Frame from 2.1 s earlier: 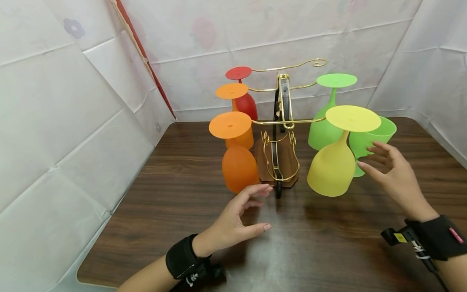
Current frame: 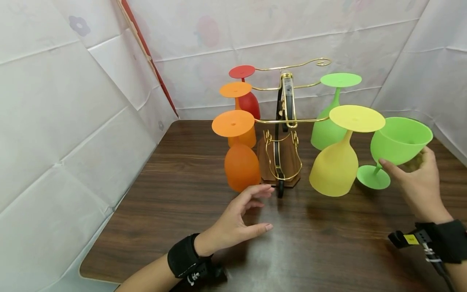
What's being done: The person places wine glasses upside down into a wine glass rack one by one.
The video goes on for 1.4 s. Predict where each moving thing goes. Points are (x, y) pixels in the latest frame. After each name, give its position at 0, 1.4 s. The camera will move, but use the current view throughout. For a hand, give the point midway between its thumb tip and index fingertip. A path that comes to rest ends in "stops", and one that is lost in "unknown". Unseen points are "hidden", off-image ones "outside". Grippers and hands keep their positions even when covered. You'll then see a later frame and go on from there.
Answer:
green plastic wine glass: (394, 148) (333, 211)
right hand: (386, 150) (332, 212)

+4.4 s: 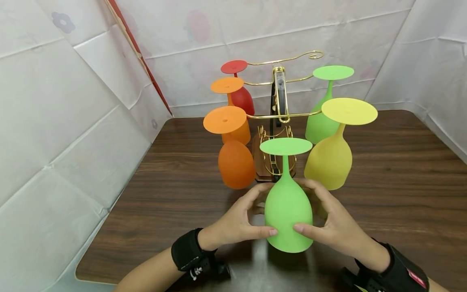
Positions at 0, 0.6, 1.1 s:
green plastic wine glass: (287, 203) (289, 199) (304, 194)
right hand: (288, 203) (288, 206) (302, 202)

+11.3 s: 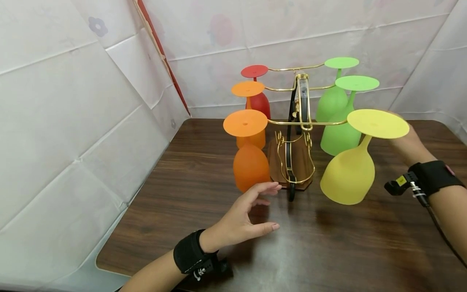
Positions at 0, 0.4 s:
right hand: (358, 118) (375, 131)

